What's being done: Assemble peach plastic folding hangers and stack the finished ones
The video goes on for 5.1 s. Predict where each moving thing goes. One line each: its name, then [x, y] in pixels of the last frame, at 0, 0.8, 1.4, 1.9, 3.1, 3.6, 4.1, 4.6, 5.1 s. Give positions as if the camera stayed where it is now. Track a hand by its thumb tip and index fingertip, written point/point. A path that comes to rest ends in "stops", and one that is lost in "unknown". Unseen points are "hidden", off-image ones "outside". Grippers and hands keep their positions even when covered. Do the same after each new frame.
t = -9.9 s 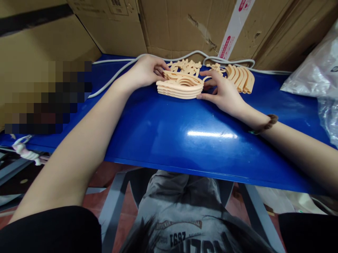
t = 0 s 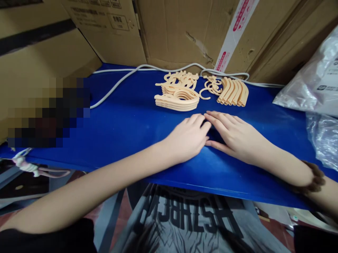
left hand: [205, 134]/[207, 125] [213, 149]/[214, 123] [210, 139]/[209, 113] [210, 139]/[208, 113] [211, 143]/[207, 120] [207, 142]/[205, 119] [208, 142]/[206, 118] [208, 140]/[204, 119] [207, 141]/[203, 119]
right hand: [206, 143]/[202, 116] [204, 137]/[200, 113] [205, 134]/[205, 108] [206, 132]/[206, 111] [209, 139]/[209, 114] [206, 132]/[205, 116] [207, 130]/[204, 117] [203, 119]/[197, 105] [203, 119]/[198, 105]

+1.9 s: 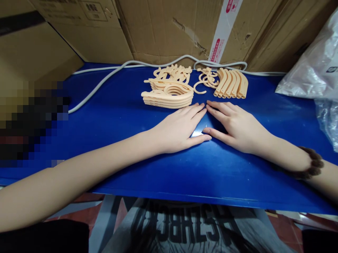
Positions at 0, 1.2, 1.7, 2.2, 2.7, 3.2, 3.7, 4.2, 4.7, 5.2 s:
peach plastic hanger hook: [196, 88] [196, 88] [196, 88] [196, 88] [196, 88] [196, 88] [211, 119] [217, 129] [223, 151] [221, 154]
peach plastic hanger arm: [244, 84] [244, 84] [244, 84] [244, 84] [244, 84] [244, 84] [244, 84] [245, 86] [246, 86] [263, 86]
tangled bunch of peach hanger hooks: [208, 77] [208, 77] [208, 77] [208, 77] [208, 77] [208, 77] [204, 90] [205, 95] [210, 106] [210, 105]
left hand: [210, 137]/[205, 109] [211, 142]/[204, 116] [207, 141]/[202, 115] [207, 140]/[203, 114] [207, 139]/[201, 115] [206, 139]/[200, 116] [207, 134]/[205, 117] [207, 136]/[210, 129] [216, 151]/[215, 149] [212, 146]/[217, 142]
right hand: [204, 130]/[202, 106] [208, 137]/[206, 109] [204, 130]/[202, 112] [205, 127]/[201, 113] [199, 115]/[192, 100] [199, 115]/[193, 101] [211, 124]/[211, 121] [237, 87]/[237, 81] [244, 91]/[247, 84] [259, 94]/[269, 85]

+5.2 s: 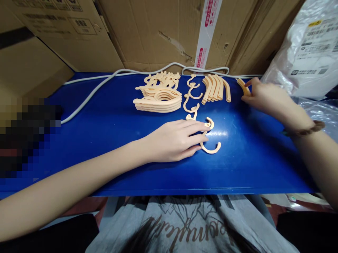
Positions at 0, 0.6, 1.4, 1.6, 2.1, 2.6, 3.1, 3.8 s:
peach plastic hanger hook: [209, 150] [209, 150] [210, 138] [210, 133] [205, 129] [206, 132] stops
peach plastic hanger arm: [244, 87] [206, 142] [206, 150] stops
peach plastic hanger arm: [242, 86] [205, 144] [202, 152] stops
tangled bunch of peach hanger hooks: [196, 107] [196, 107] [194, 101] [193, 98] [192, 94] [192, 89] [189, 86] [192, 80]
left hand: [200, 144]/[205, 140] [202, 138]/[200, 134] [201, 151]/[208, 142] [202, 151]/[208, 134] [203, 149]/[210, 132] [202, 150]/[210, 135] stops
right hand: [241, 94]/[249, 86] [213, 148]/[219, 148] [196, 118]/[204, 123] [191, 115]/[199, 118] [190, 104]/[203, 110] [190, 98]/[197, 99] [185, 95]/[191, 97] [184, 72]/[194, 73]

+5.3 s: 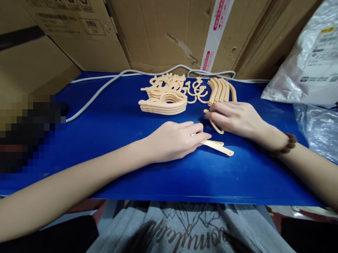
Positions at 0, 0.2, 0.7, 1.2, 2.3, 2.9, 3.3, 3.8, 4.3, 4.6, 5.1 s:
peach plastic hanger hook: [214, 124] [232, 105] [215, 100] [217, 102] [214, 99] [213, 100] [212, 102] [213, 101] [213, 102] [211, 107] [213, 104]
peach plastic hanger arm: [210, 145] [210, 143] [209, 126] [203, 119] [194, 123] [192, 126] [194, 124] [194, 125] [195, 127] [195, 132] [194, 129]
peach plastic hanger arm: [205, 142] [195, 139] stops
left hand: [202, 139]/[206, 136] [204, 138]/[210, 139] [207, 129]/[203, 123] [204, 125]/[199, 120] [191, 126]/[188, 132] [196, 126]/[192, 126] [195, 125]/[194, 122] [195, 127]/[194, 123] [197, 128]/[195, 124] [198, 127]/[196, 127] [199, 129]/[194, 125]
right hand: [210, 115]/[206, 119] [208, 109]/[208, 111] [199, 122]/[203, 124] [199, 118]/[201, 121] [199, 117]/[201, 118] [206, 112]/[206, 98] [206, 113]/[201, 95] [208, 111]/[203, 95] [208, 113]/[203, 96] [206, 119]/[202, 100] [207, 115]/[201, 97]

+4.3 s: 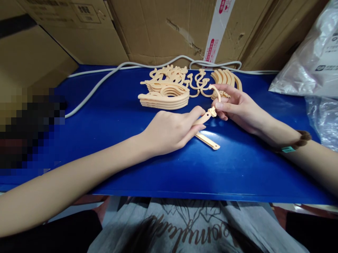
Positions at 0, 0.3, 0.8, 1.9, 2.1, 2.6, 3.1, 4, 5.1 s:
peach plastic hanger hook: [218, 95] [217, 101] [218, 97] [215, 102] [215, 102] [216, 103] [216, 103] [214, 103] [216, 101]
left hand: [200, 124]/[198, 119] [202, 123]/[199, 123] [202, 125]/[197, 120] [204, 127]/[195, 126] [205, 128]/[195, 127] [204, 128]/[194, 126] [203, 127]/[193, 125] [200, 130]/[188, 128] [203, 127]/[191, 127]
right hand: [213, 107]/[207, 90] [211, 113]/[205, 93] [211, 110]/[205, 90] [210, 115]/[208, 95] [210, 116]/[209, 95] [209, 117]/[210, 97] [207, 117]/[209, 96] [207, 116]/[206, 98] [210, 113]/[207, 95]

